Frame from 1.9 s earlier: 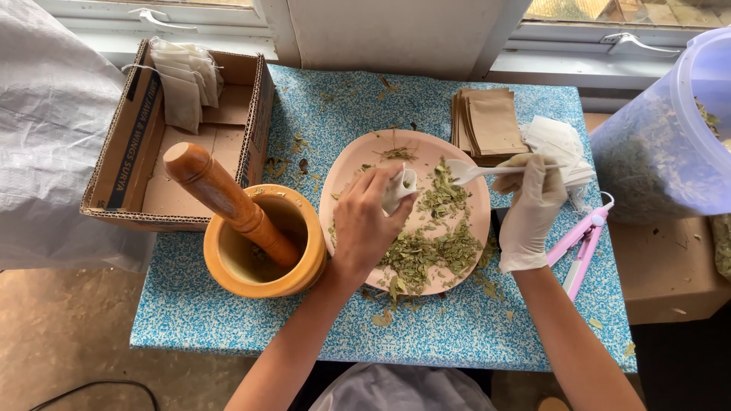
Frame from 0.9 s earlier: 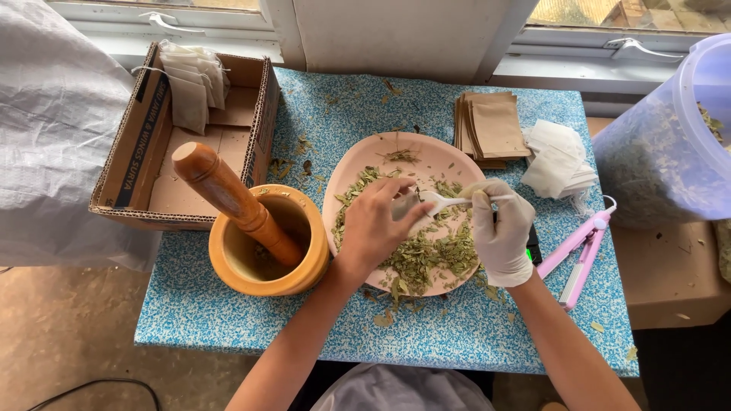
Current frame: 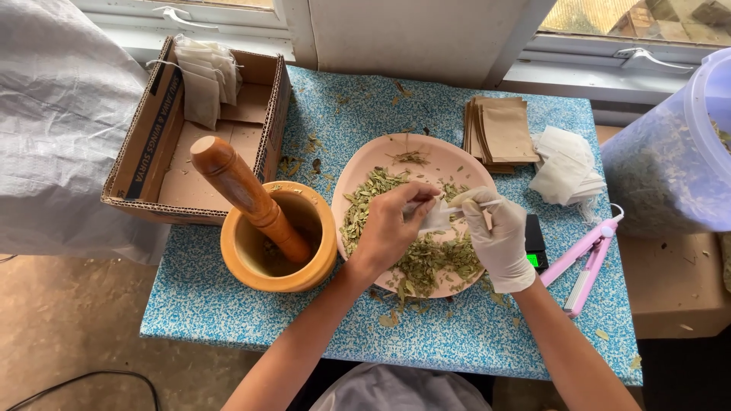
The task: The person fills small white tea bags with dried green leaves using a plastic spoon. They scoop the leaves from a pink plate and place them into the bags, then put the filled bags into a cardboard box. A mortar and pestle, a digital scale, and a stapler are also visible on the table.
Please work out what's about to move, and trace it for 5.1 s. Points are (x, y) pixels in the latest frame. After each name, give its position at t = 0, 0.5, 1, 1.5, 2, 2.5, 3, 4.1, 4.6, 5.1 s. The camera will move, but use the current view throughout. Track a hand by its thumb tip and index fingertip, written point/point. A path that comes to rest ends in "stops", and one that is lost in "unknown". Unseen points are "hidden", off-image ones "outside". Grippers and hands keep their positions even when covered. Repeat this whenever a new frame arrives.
white plastic spoon: (459, 209) (468, 205) (483, 202) (436, 228) (422, 226) (461, 188) (470, 201) (471, 207) (435, 214) (496, 181)
small white tea bag: (432, 217) (435, 203) (420, 194) (394, 169) (394, 170) (397, 172) (398, 172) (399, 174) (397, 174) (414, 191)
left hand: (432, 204)/(439, 194) (435, 217)/(440, 183) (419, 206)/(423, 176) (404, 177)/(391, 155) (407, 179)/(394, 157) (410, 180)/(396, 158) (409, 181)/(396, 159) (412, 182)/(396, 160) (410, 181)/(396, 161) (424, 202)/(415, 178)
right hand: (466, 196)/(455, 206) (492, 195)/(473, 201) (515, 202)/(495, 200) (456, 199)/(441, 214) (436, 208)/(424, 217) (485, 179)/(469, 186) (488, 175)/(472, 189) (482, 180)/(467, 196) (444, 195)/(438, 207) (548, 169)/(513, 180)

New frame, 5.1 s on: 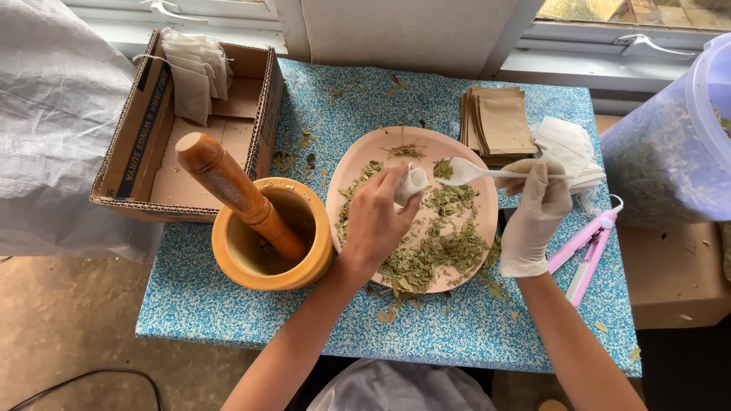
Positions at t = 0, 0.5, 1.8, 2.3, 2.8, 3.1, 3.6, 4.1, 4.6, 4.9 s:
white plastic spoon: (493, 174) (484, 188) (462, 190) (450, 194) (433, 209) (432, 211) stops
small white tea bag: (410, 185) (412, 189) (389, 167) (404, 169) (408, 172) (450, 194) (536, 214) (534, 222) stops
left hand: (420, 196)/(410, 171) (421, 199)/(410, 173) (406, 176)/(379, 160) (400, 166)/(411, 163) (400, 167)/(408, 162) (444, 193)/(449, 188) (525, 211)/(527, 198) (515, 201)/(521, 199) stops
right hand: (546, 161)/(510, 172) (516, 200)/(497, 190) (486, 170)/(472, 182) (471, 174)/(461, 182) (445, 192)/(452, 188) (471, 188)/(472, 167) (550, 220)/(565, 206) (566, 220)/(576, 211) (571, 219)/(575, 213) (572, 218)/(572, 220)

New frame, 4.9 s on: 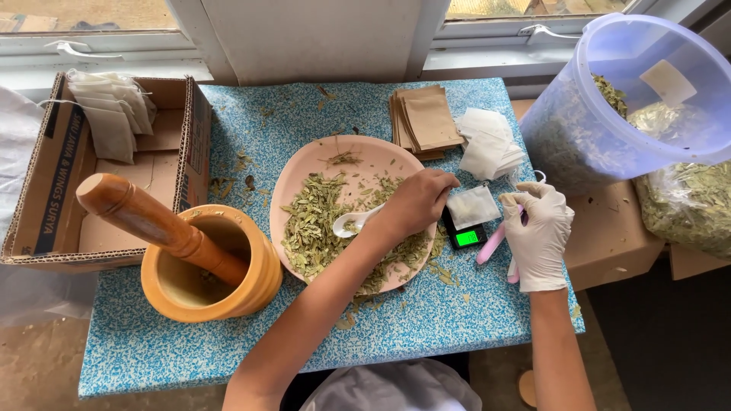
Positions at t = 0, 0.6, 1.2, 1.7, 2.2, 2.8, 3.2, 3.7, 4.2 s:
small white tea bag: (472, 207) (470, 207) (485, 201) (480, 113) (321, 61) (134, 118) (121, 131) (116, 129) (114, 132)
left hand: (449, 187)/(457, 187) (450, 190)/(457, 188) (477, 200)/(478, 176) (471, 97)/(457, 119) (317, 52)/(305, 56) (113, 112)/(117, 125) (95, 133)/(88, 135) (127, 165)/(126, 161) (125, 164)/(122, 162)
right hand: (506, 197)/(506, 199) (486, 205)/(496, 206) (505, 203)/(508, 195) (478, 139)/(485, 136) (343, 69)/(346, 50) (124, 106)/(120, 82) (126, 128)/(120, 112) (132, 124)/(121, 104) (130, 120)/(131, 116)

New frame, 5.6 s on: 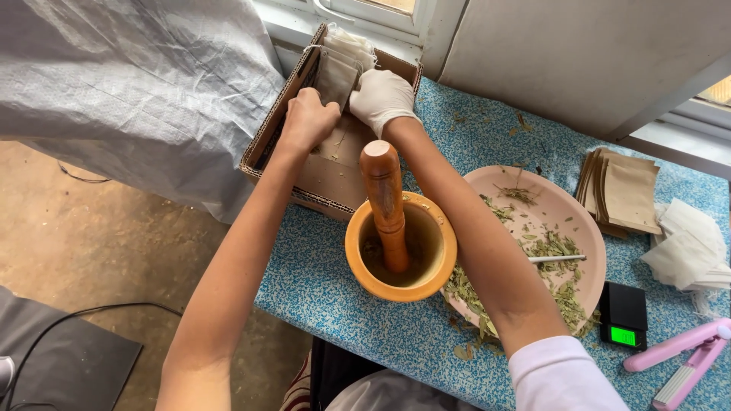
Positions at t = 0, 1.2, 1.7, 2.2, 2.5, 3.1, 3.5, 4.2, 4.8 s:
small white tea bag: (335, 82) (338, 86) (329, 86) (337, 82) (335, 80) (343, 108) (337, 106) (337, 95) (334, 96)
left hand: (328, 108)/(317, 120) (333, 113)/(335, 102) (341, 118)/(336, 106) (338, 103)/(335, 93) (337, 107)/(332, 92) (340, 115)/(327, 97) (337, 118)/(321, 106) (339, 121)/(329, 111) (336, 111)/(326, 105)
right hand: (358, 95)/(366, 98) (360, 89)/(358, 94) (347, 92)/(358, 110) (343, 108)/(344, 107) (349, 101)/(347, 96) (372, 79)/(362, 71) (346, 113)/(356, 102) (363, 68)/(359, 64) (362, 96)/(339, 92)

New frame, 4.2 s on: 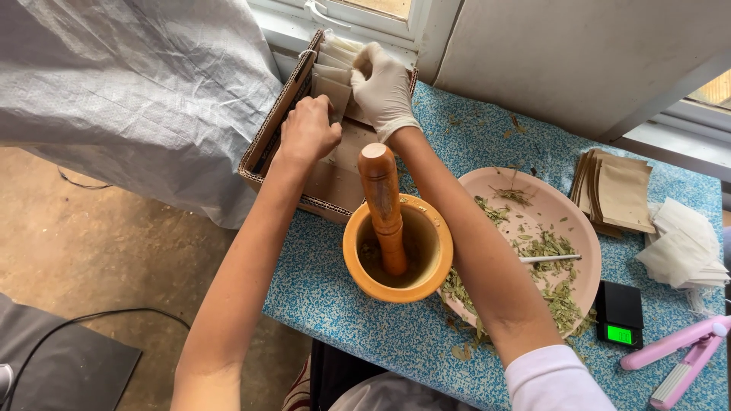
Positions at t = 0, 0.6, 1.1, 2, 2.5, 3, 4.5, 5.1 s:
small white tea bag: (332, 99) (330, 101) (332, 102) (330, 109) (328, 97) (329, 96) (397, 105) (397, 105)
left hand: (335, 124)/(325, 115) (332, 115)/(321, 110) (337, 115)/(326, 108) (321, 113)/(324, 108) (322, 107)/(328, 106) (316, 104)/(322, 104) (678, 382)/(652, 366) (660, 283)/(702, 258)
right hand: (357, 72)/(354, 68) (357, 100)/(334, 96) (356, 106)/(335, 102) (342, 122)/(326, 113) (342, 106)/(327, 107) (343, 104)/(332, 104) (688, 300)/(662, 280) (727, 280)/outside

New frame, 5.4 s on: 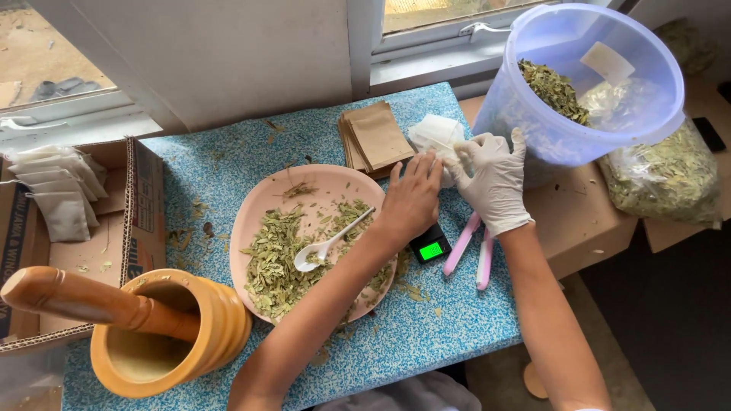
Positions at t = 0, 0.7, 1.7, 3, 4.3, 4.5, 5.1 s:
small white tea bag: (444, 156) (428, 171) (306, 238) (318, 244) (319, 249) (316, 250) (293, 243)
left hand: (431, 195)/(440, 162) (392, 176)/(378, 142) (306, 230)/(301, 237) (317, 240)/(315, 238) (318, 237)/(324, 223) (329, 251)/(325, 221) (310, 238)/(296, 213)
right hand: (446, 163)/(460, 150) (434, 161)/(447, 149) (320, 229)/(310, 207) (318, 243)/(316, 244) (318, 243)/(327, 243) (317, 245)/(336, 245) (351, 221)/(339, 221)

